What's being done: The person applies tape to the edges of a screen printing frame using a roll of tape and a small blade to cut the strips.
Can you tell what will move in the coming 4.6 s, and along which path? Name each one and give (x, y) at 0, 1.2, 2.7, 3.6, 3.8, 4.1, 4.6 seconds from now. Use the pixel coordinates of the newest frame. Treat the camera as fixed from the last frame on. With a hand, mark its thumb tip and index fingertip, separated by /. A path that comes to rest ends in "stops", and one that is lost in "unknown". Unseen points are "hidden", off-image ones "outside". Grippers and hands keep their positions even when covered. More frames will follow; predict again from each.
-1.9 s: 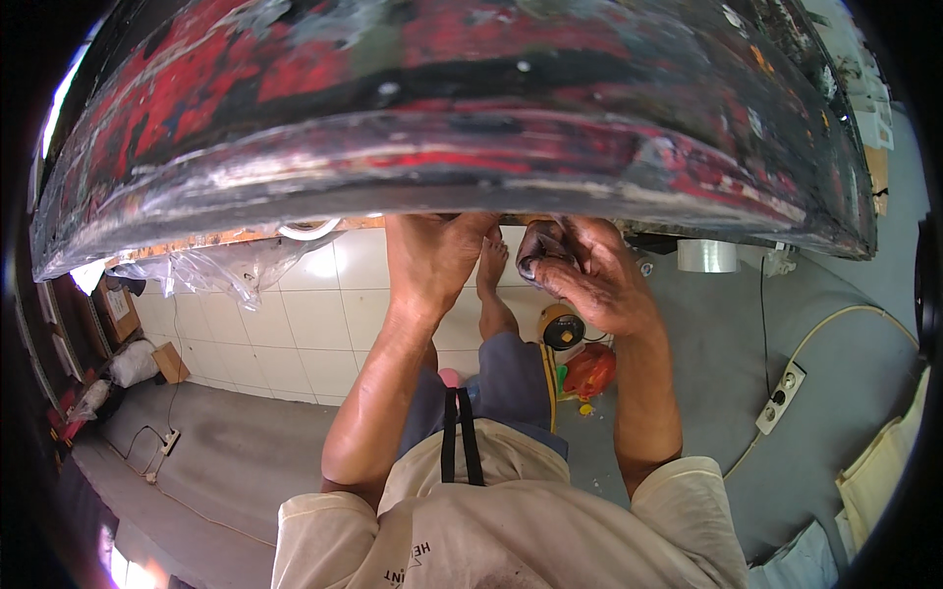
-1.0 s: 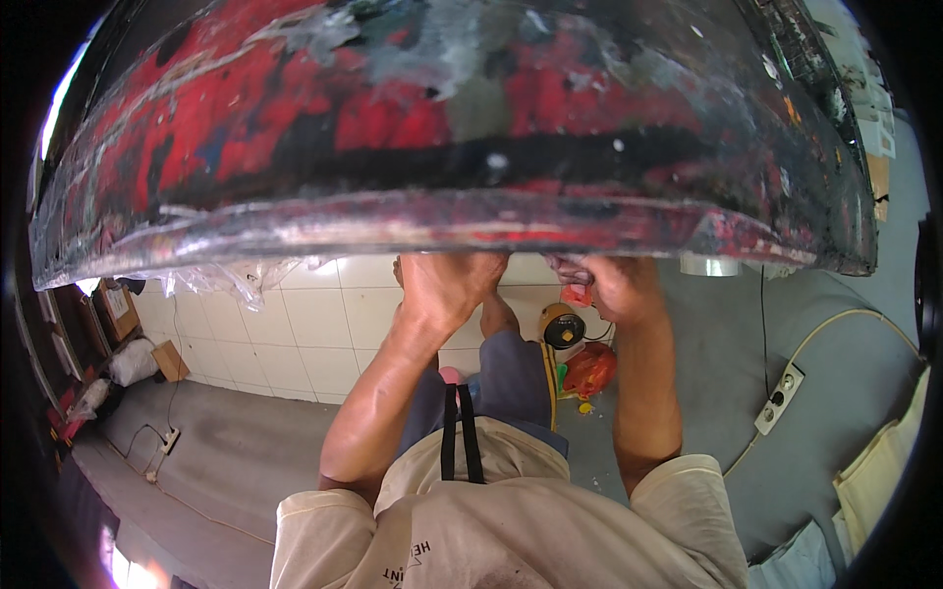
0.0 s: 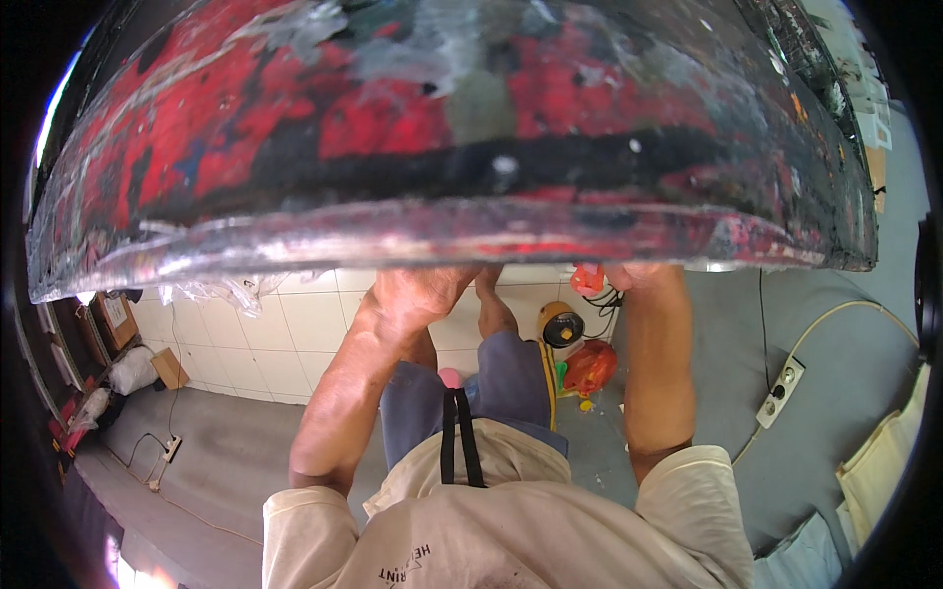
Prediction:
left hand: (463, 241)/(469, 240) (481, 223)/(472, 217) (490, 216)/(489, 192) (498, 200)/(495, 187) (499, 193)/(496, 178) (504, 190)/(500, 178) (517, 183)/(505, 168)
right hand: (581, 219)/(582, 194) (593, 154)/(589, 156) (580, 136)/(578, 140) (572, 129)/(571, 132) (569, 128)/(570, 131) stops

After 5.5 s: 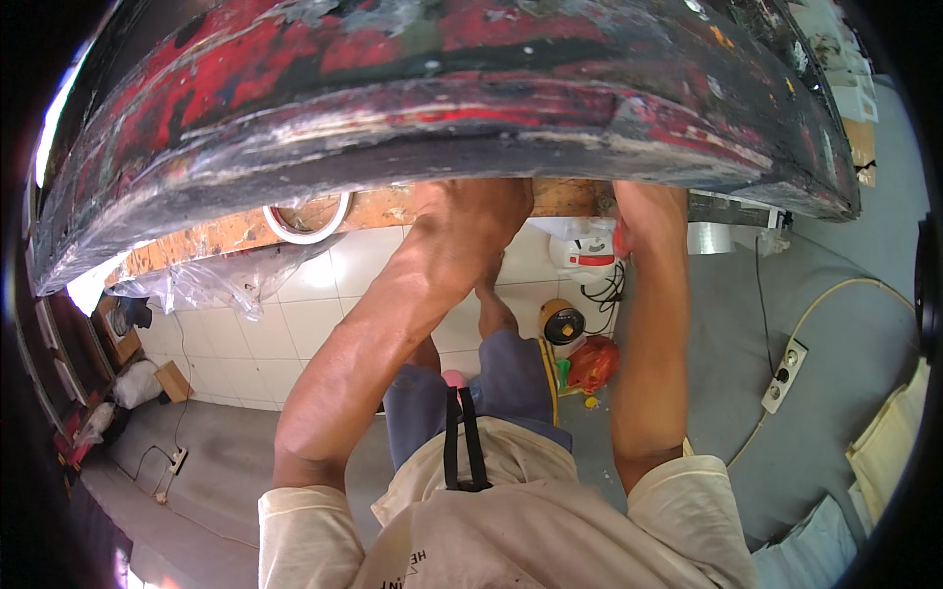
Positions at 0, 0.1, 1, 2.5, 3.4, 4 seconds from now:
left hand: (513, 158)/(503, 147) (508, 160)/(500, 149) (509, 175)/(503, 136) (513, 177)/(504, 151) (531, 166)/(512, 137) (521, 170)/(510, 137)
right hand: (608, 140)/(614, 145) (631, 157)/(631, 144) (531, 101)/(542, 91) (575, 113)/(585, 118) (562, 123)/(584, 95) (538, 91)/(551, 67)

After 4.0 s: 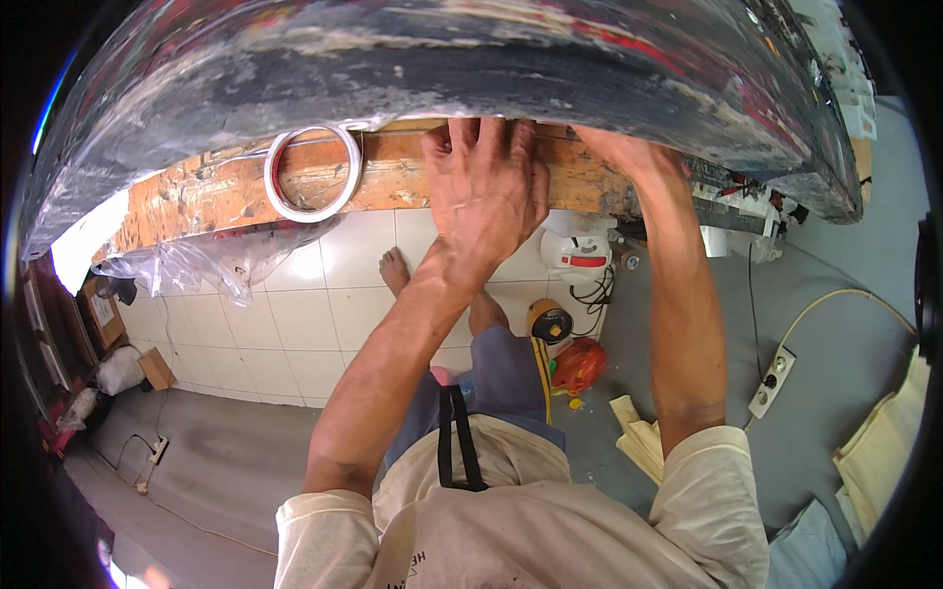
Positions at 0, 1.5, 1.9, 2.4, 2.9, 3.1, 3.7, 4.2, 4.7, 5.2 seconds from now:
right hand: (553, 87)/(566, 64) (601, 127)/(613, 135) (563, 92)/(582, 56) (567, 99)/(582, 58) (581, 100)/(599, 82) (583, 91)/(597, 93) (565, 90)/(582, 85) (570, 87)/(582, 96) (616, 92)/(616, 103) (682, 148)/(693, 134)

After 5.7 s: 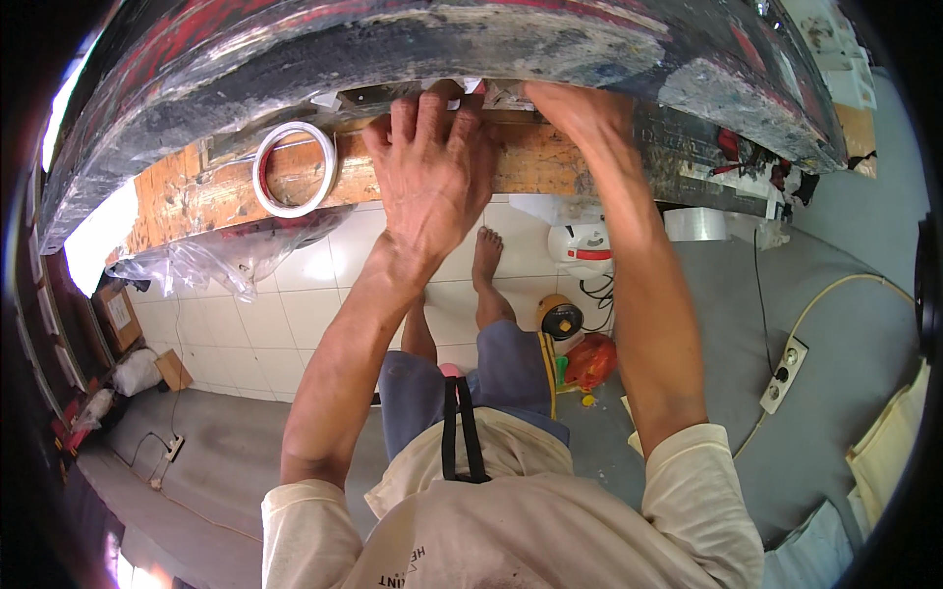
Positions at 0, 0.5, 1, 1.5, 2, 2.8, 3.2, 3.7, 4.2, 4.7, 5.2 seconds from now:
white tape roll: (295, 169) (295, 169) (295, 169) (295, 169) (289, 145) hidden hidden hidden hidden hidden hidden
orange utility knife: hidden hidden (682, 230) (664, 273) (641, 283) (582, 362) (501, 347) (531, 342) (538, 227) (578, 326) hidden
left hand: (484, 136)/(480, 98) (499, 119)/(490, 80) (511, 152)/(513, 120) (523, 170)/(508, 126) (343, 184)/(309, 148) (465, 185)/(466, 176) (452, 126)/(454, 96) (481, 130)/(488, 101) (527, 543)/(547, 525) outside (552, 167)/(525, 130)
right hand: (527, 56)/(549, 37) (557, 86)/(569, 80) (684, 201)/(687, 181) (660, 296)/(668, 265) (644, 298)/(643, 283) (582, 373)/(579, 367) (499, 362)/(502, 357) (535, 360)/(522, 353) (543, 224)/(541, 211) (563, 347)/(567, 334) (568, 58)/(586, 46)

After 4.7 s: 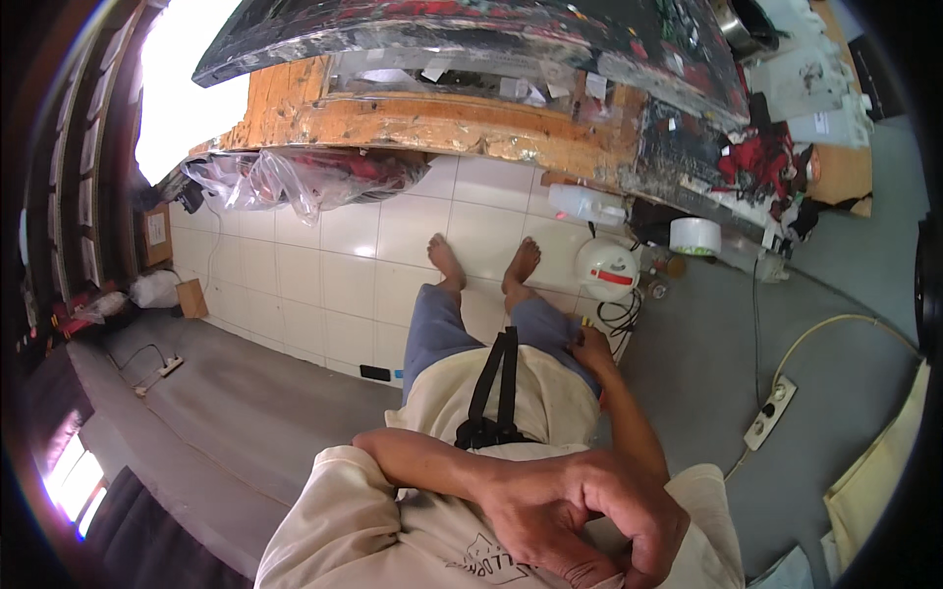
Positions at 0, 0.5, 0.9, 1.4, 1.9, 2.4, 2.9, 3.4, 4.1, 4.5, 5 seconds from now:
left hand: outside (577, 158)/(562, 129) (584, 150)/(557, 109) (582, 155)/(561, 116) (579, 149)/(561, 112) (585, 153)/(565, 114) (584, 154)/(571, 108) (522, 167)/(521, 144) (410, 73)/(353, 65) (395, 83)/(351, 71) (404, 76)/(351, 69)
right hand: (568, 342)/(574, 333) (601, 84)/(619, 79) (586, 59)/(609, 54) (612, 54)/(640, 48) (603, 54)/(634, 43) (608, 53)/(641, 40) (592, 59)/(627, 42) (612, 84)/(639, 79) (452, 62)/(473, 51) (454, 67)/(480, 68) (451, 66)/(483, 64)

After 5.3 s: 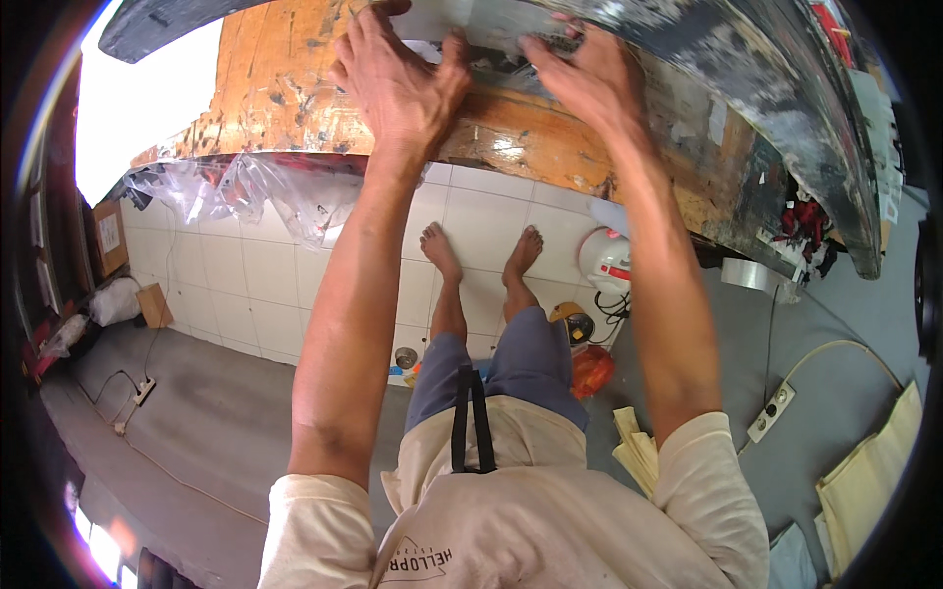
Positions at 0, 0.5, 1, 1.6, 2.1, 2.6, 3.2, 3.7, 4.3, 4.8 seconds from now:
left hand: (485, 45)/(393, 22) (495, 45)/(396, 23) (371, 58)/(355, 39) (227, 58)/(183, 62) (367, 67)/(356, 40) (465, 48)/(379, 21) (453, 38)/(370, 1) (449, 42)/outside (465, 35)/(356, 2) (396, 29)/(314, 5)
right hand: (531, 59)/(557, 56) (530, 81)/(530, 49) (511, 152)/(518, 89) (511, 172)/(527, 122) (503, 141)/(534, 98) (518, 42)/(545, 44) (529, 33)/(535, 27) (538, 34)/(548, 16) (519, 30)/(559, 20) (448, 27)/(466, 12)

